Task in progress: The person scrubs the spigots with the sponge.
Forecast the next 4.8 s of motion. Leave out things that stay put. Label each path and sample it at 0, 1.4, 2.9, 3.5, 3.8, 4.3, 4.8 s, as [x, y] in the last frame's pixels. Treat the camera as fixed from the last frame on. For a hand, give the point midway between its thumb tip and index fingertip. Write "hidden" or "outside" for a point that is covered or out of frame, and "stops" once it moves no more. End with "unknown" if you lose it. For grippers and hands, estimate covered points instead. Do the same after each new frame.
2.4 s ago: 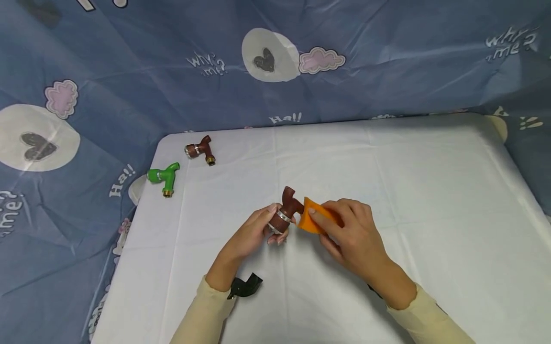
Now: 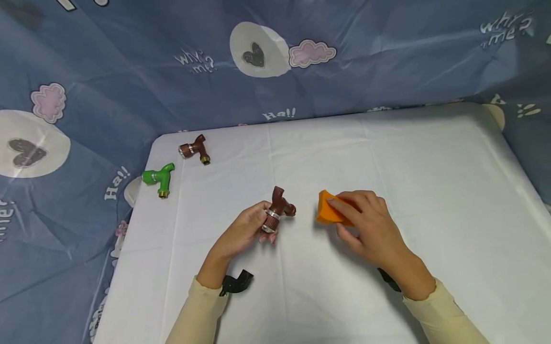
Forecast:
orange sponge: [329, 209] [307, 212] [366, 188] [387, 191] [386, 192] stops
brown spigot: [278, 207] [291, 188] [304, 176] [318, 144] stops
left hand: [269, 215] [275, 198] [289, 182] [301, 142] [305, 143] [233, 145] [197, 156]
right hand: [330, 212] [306, 215] [361, 187] [379, 192] [379, 191] [379, 195] [381, 198]

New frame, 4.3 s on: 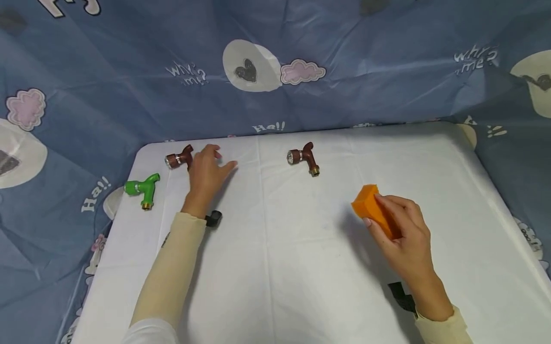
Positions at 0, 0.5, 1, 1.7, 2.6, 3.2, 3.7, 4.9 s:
orange sponge: [372, 207] [373, 210] [356, 214] [282, 236] [297, 234] [289, 247] [277, 257] [301, 241]
brown spigot: [183, 158] [185, 157] [214, 169] [267, 224] [270, 222] [267, 227] [264, 224] [260, 222]
left hand: [222, 156] [184, 167] [215, 182] [263, 230] [259, 225] [253, 226] stops
right hand: [367, 210] [369, 213] [351, 215] [282, 240] [295, 238] [291, 247] [283, 253] [304, 239]

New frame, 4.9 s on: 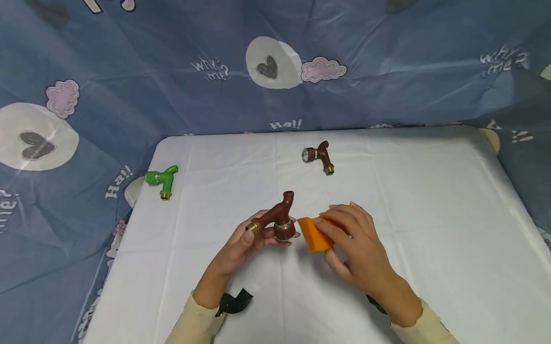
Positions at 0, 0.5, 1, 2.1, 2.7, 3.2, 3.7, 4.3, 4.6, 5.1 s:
orange sponge: [315, 235] [314, 236] [297, 245] [308, 222] [295, 247] [309, 225] [294, 229] [326, 199] [304, 208] [329, 198]
brown spigot: [278, 213] [277, 215] [281, 217] [285, 223] [291, 215] [290, 224] [284, 214] [294, 216] [297, 229] [300, 221]
left hand: [266, 219] [264, 223] [272, 225] [274, 229] [286, 235] [283, 238] [280, 228] [279, 230] [281, 233] [282, 236]
right hand: [318, 233] [315, 235] [299, 240] [306, 222] [293, 243] [307, 227] [295, 229] [321, 203] [304, 208] [327, 198]

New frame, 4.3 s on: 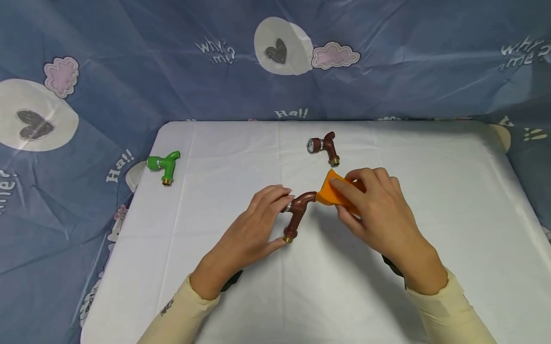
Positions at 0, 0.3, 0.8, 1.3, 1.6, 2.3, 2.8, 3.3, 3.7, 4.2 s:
orange sponge: [332, 191] [310, 199] [336, 190] [311, 210] [311, 206] [315, 233] [305, 225] [294, 244] [297, 238] [321, 223]
brown spigot: [299, 207] [301, 220] [304, 212] [293, 213] [297, 219] [293, 213] [292, 208] [295, 208] stops
left hand: [283, 220] [285, 224] [285, 226] [286, 228] [286, 219] [287, 220] [287, 215] stops
right hand: [328, 194] [309, 199] [334, 190] [308, 211] [308, 209] [312, 235] [304, 229] [291, 243] [295, 238] [319, 226]

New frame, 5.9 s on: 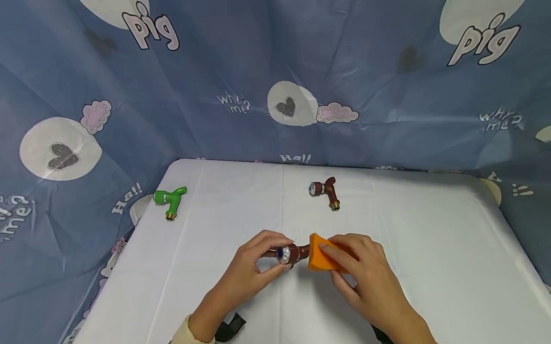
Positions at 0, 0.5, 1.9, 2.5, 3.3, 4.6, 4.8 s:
orange sponge: [321, 255] [306, 257] [321, 237] [333, 232] [310, 266] [318, 244] [292, 243]
brown spigot: [294, 253] [287, 258] [291, 247] [293, 246] [288, 231] [287, 234] [276, 237]
left hand: [285, 255] [286, 255] [279, 249] [274, 245] [262, 232] [272, 230] [278, 234]
right hand: [318, 258] [305, 259] [318, 241] [330, 235] [304, 265] [314, 245] [292, 248]

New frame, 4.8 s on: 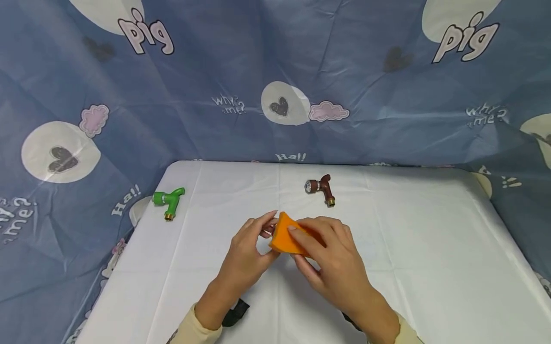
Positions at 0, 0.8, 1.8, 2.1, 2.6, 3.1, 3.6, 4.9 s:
orange sponge: [287, 237] [281, 231] [349, 237] [349, 239] [357, 243] [356, 246] [336, 244] [316, 221]
brown spigot: [269, 229] [270, 231] [292, 189] stops
green spigot: [171, 200] [171, 200] [171, 200] [171, 200] [171, 200] [174, 200] [212, 195] [289, 233]
left hand: [274, 229] [273, 224] [275, 186] [245, 178] [151, 187] [159, 198] [198, 196] [271, 232]
right hand: [286, 241] [283, 235] [342, 240] [344, 243] [353, 247] [351, 248] [330, 246] [314, 227]

